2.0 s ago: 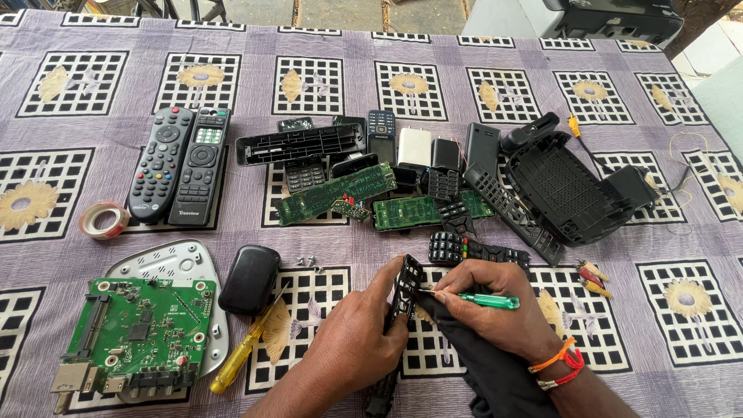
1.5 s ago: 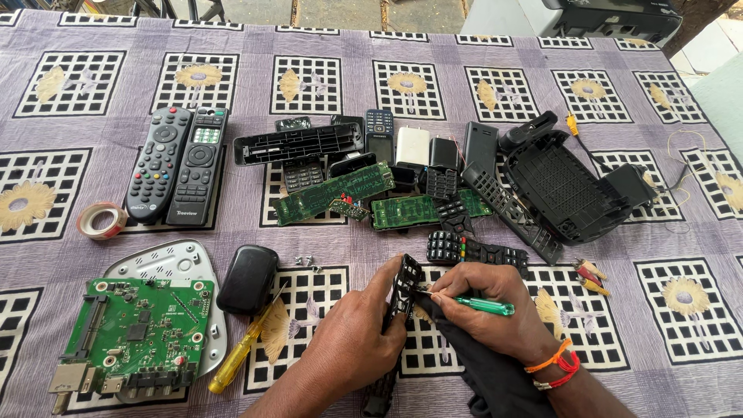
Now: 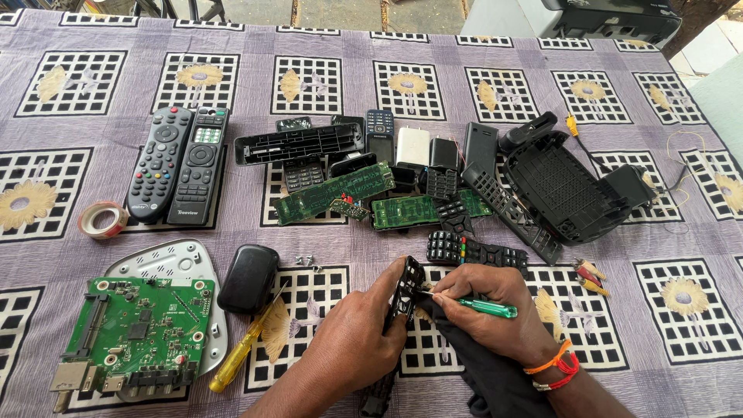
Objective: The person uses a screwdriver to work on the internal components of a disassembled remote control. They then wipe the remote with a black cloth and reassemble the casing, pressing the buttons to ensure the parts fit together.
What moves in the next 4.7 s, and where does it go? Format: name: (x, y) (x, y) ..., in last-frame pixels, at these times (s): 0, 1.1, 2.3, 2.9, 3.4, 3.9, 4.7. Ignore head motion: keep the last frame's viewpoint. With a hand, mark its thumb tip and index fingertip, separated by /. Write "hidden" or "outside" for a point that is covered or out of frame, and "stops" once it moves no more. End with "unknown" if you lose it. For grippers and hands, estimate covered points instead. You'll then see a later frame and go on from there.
black remote control faceplate: (394, 329) (391, 324) (371, 314) (369, 317) (369, 317) (375, 314) (377, 316)
green-handled screwdriver: (476, 304) (496, 295) (485, 302) (490, 310) (518, 292) (509, 306) (587, 272)
black cloth: (491, 369) (489, 362) (475, 348) (483, 354) (493, 339) (485, 343) (497, 352)
left hand: (398, 327)/(394, 261) (396, 321)/(389, 255) (379, 306)/(372, 245) (374, 309)/(365, 250) (375, 314)/(367, 257) (382, 302)/(380, 256) (385, 296)/(386, 255)
right hand: (442, 302)/(446, 301) (458, 297)/(468, 304) (445, 300)/(448, 291) (454, 309)/(449, 301) (474, 297)/(480, 291) (468, 313)/(468, 305) (557, 280)/(542, 235)

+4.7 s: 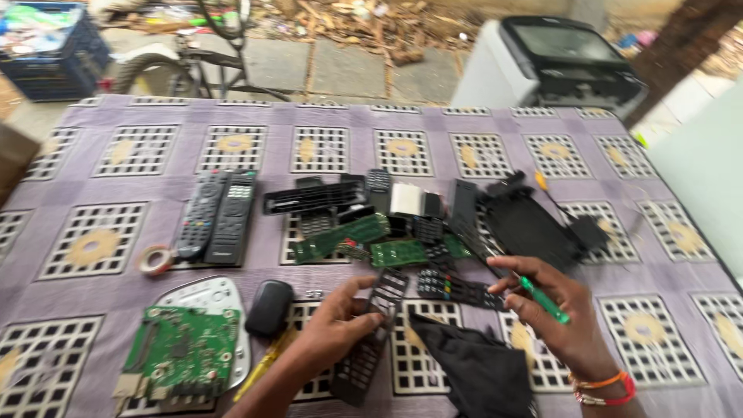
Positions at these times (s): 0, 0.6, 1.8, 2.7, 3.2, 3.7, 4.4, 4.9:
black remote control faceplate: (371, 334) (361, 358) (365, 338) (373, 352) (367, 342) (371, 363) (376, 344) (366, 359)
green-handled screwdriver: (535, 294) (555, 350) (529, 350) stops
black cloth: (476, 366) (476, 366) (420, 371) (464, 378) (468, 392) (433, 373) (458, 351) (409, 330)
left hand: (377, 316)/(380, 283) (368, 338)/(369, 309) outside outside outside outside (363, 395)/(356, 378) (358, 396)/(351, 383)
right hand: (510, 300)/(499, 265) (545, 358)/(537, 319) (382, 417)/(371, 391) outside (358, 391)/(358, 360) (435, 367)/(430, 344) (474, 343)/(466, 324) (410, 334)/(383, 315)

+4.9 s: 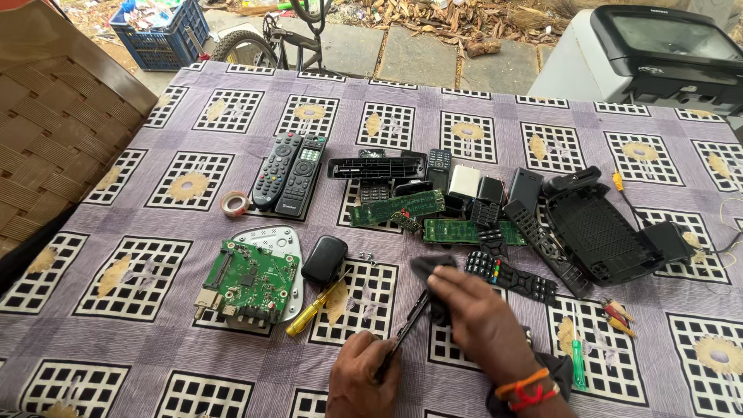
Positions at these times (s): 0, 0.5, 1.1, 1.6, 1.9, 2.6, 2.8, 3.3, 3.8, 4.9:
black remote control faceplate: (407, 324) (409, 323) (430, 307) (442, 314) (445, 311) (423, 301) (436, 270) (442, 278) (415, 250) (417, 263)
black cloth: (453, 308) (447, 294) (464, 306) (478, 295) (489, 288) (445, 278) (421, 292) (481, 284) (419, 247) (433, 255)
left hand: (396, 355)/(391, 342) (395, 357)/(392, 344) (422, 367)/(416, 356) (432, 357)/(429, 345) (450, 300)/(452, 303) (436, 264)/(448, 269) (426, 259)/(445, 266) (432, 259)/(442, 289) (401, 231)/(434, 237) (416, 246)/(431, 246)
right hand: (453, 310)/(430, 287) (439, 297)/(427, 277) (457, 298)/(462, 252) (473, 279)/(471, 262) (496, 272)/(492, 259) (449, 293)/(439, 258) (427, 347)/(412, 301) (490, 256)/(489, 234) (416, 272)/(417, 239) (422, 301)/(424, 270)

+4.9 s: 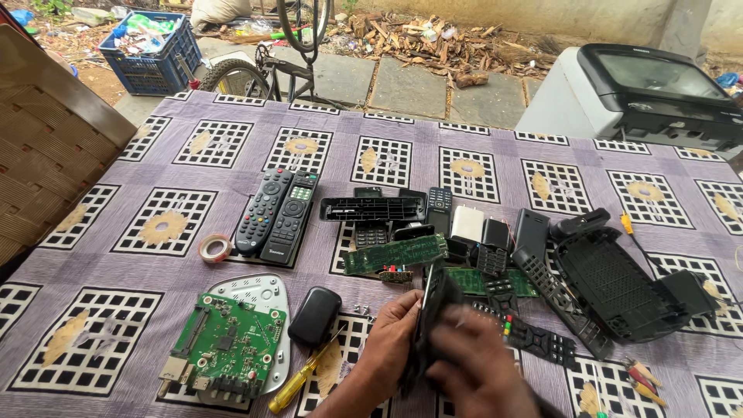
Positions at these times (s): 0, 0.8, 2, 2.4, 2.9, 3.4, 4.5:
black remote control faceplate: (425, 319) (438, 343) (396, 296) (423, 293) (473, 306) (430, 371) (436, 329)
black cloth: (446, 313) (464, 329) (430, 340) (490, 323) (530, 337) (485, 328) (456, 366)
left hand: (423, 300)/(441, 299) (447, 319)/(455, 319) (369, 282)/(399, 276) (387, 282)/(403, 269) (430, 320)/(452, 315) (445, 333)/(465, 339) (436, 311)/(442, 302)
right hand: (434, 369)/(436, 333) (453, 326)/(466, 312) (417, 382)/(411, 351) (489, 321)/(496, 309) (534, 286)/(534, 271) (487, 326)/(490, 305) (451, 350)/(460, 333)

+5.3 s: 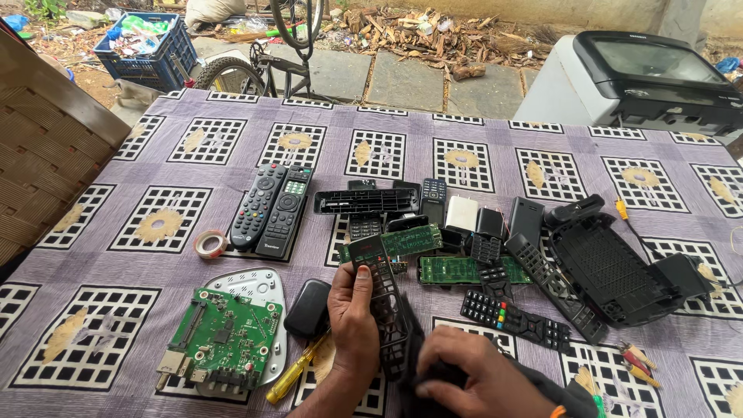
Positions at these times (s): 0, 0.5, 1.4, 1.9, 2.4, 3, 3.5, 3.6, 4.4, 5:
black remote control faceplate: (383, 304) (410, 302) (418, 282) (428, 283) (409, 278) (430, 305) (415, 285) (410, 284) (428, 301) (453, 312)
black cloth: (441, 383) (471, 386) (473, 369) (477, 371) (461, 347) (467, 365) (469, 366) (467, 366) (497, 360) (498, 321)
left hand: (363, 267)/(373, 271) (389, 278)/(391, 271) (414, 298)/(416, 279) (423, 299)/(426, 280) (407, 281)/(416, 252) (415, 288)/(444, 287) (394, 276)/(432, 277) (387, 273)/(425, 273) (407, 290)/(438, 289) (440, 304)/(459, 321)
right hand: (424, 396)/(427, 376) (453, 340)/(480, 357) (460, 339)/(457, 312) (458, 330)/(459, 319) (440, 355)/(438, 322) (458, 330)/(451, 309) (444, 342)/(459, 323) (449, 357)/(458, 346) (439, 354)/(438, 323) (460, 324)/(472, 285)

